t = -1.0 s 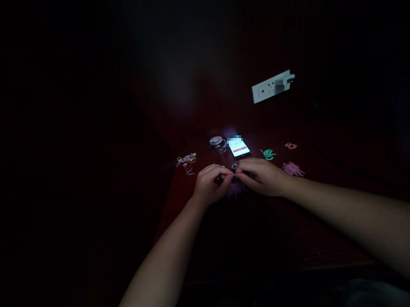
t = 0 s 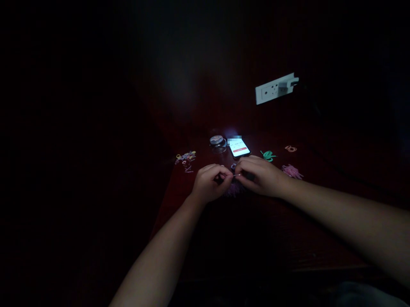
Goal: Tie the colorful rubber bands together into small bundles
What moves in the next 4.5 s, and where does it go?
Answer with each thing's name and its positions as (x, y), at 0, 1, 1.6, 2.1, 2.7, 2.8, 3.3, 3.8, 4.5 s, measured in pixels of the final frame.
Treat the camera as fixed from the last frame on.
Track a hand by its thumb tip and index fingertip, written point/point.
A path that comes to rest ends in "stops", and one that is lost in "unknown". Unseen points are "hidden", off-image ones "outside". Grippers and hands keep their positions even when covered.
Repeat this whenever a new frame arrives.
right hand: (238, 176)/(238, 177) (238, 176)/(241, 178) (240, 175)/(240, 176) (240, 174)/(241, 176) (240, 171)/(240, 172) (240, 170)/(241, 172) (243, 168)/(245, 170) (241, 174)/(241, 176) (243, 173)/(243, 175)

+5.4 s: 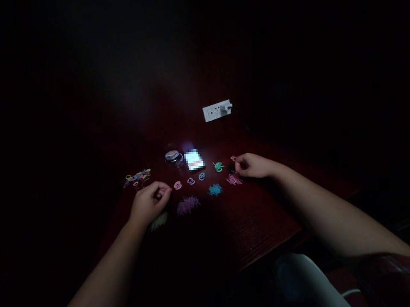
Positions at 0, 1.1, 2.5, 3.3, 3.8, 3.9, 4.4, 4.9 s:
left hand: (170, 191)/(169, 192) (141, 192)/(140, 192) (144, 191)/(143, 192) (147, 189)/(145, 190) stops
right hand: (239, 174)/(240, 174) (237, 179)/(234, 181) (238, 180)/(235, 182) (236, 178)/(235, 180) stops

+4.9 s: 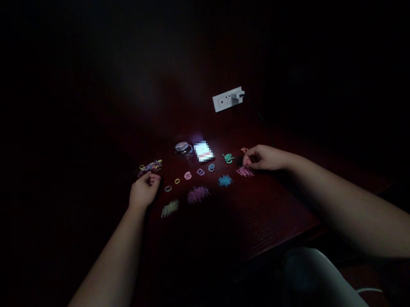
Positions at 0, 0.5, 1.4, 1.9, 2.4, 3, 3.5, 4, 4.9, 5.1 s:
purple rubber band: hidden hidden hidden hidden (179, 173) (206, 174) stops
left hand: (160, 179)/(158, 180) (158, 180)/(155, 179) (151, 185)/(152, 185) (148, 182)/(150, 184) (176, 173)/(177, 175) (204, 176)/(204, 176) (203, 178)/(203, 172) (203, 178)/(203, 173) stops

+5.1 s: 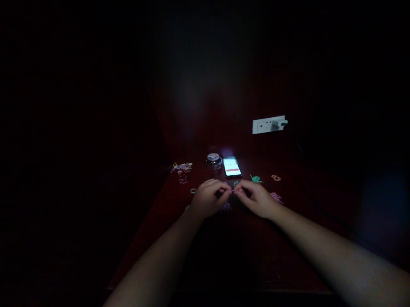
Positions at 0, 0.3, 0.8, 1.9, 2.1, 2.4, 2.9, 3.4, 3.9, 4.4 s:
purple rubber band: (233, 190) (233, 190) (232, 190) (232, 192) (233, 192) (229, 194) (230, 194) (231, 193) (230, 194) (219, 199)
left hand: (230, 191)/(231, 191) (229, 191)/(230, 191) (227, 191)/(228, 192) (229, 195)/(229, 196) (229, 195)/(229, 196) (225, 195)/(223, 196) (226, 194)/(226, 195) (226, 195)/(227, 196) (227, 195)/(228, 196) (219, 197)/(220, 198)

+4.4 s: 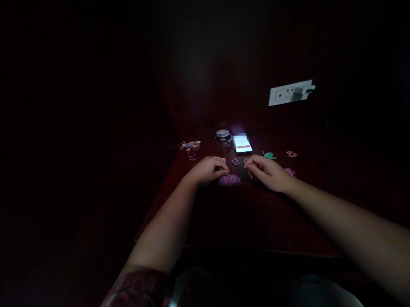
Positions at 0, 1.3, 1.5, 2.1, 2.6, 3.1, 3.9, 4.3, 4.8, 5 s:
pale purple rubber band: hidden hidden hidden hidden (193, 159) (194, 160) (244, 168) stops
left hand: (229, 172)/(231, 173) (188, 156)/(190, 152) (185, 161)/(184, 159) (189, 158)/(189, 159) (190, 159)/(191, 160) (192, 162)/(192, 159) (240, 171)/(242, 169) stops

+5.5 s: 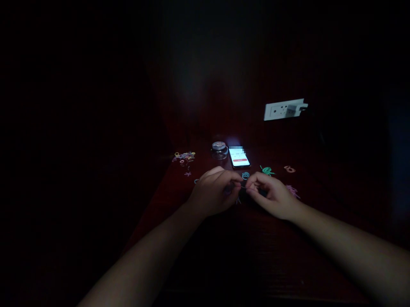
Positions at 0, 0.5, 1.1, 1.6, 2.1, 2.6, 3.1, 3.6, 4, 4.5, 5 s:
pale purple rubber band: (243, 188) (243, 188) (244, 189) (245, 191) (243, 193) (243, 192) (238, 190) (220, 192) hidden hidden hidden
left hand: (239, 187)/(242, 183) (238, 188)/(240, 183) (238, 190)/(240, 186) (239, 191)/(240, 189) (236, 193)/(239, 190) (235, 194)/(236, 193) (226, 191)/(229, 190) (216, 192)/(221, 189) (222, 193)/(226, 189) (197, 173)/(200, 170) (185, 175)/(185, 176)

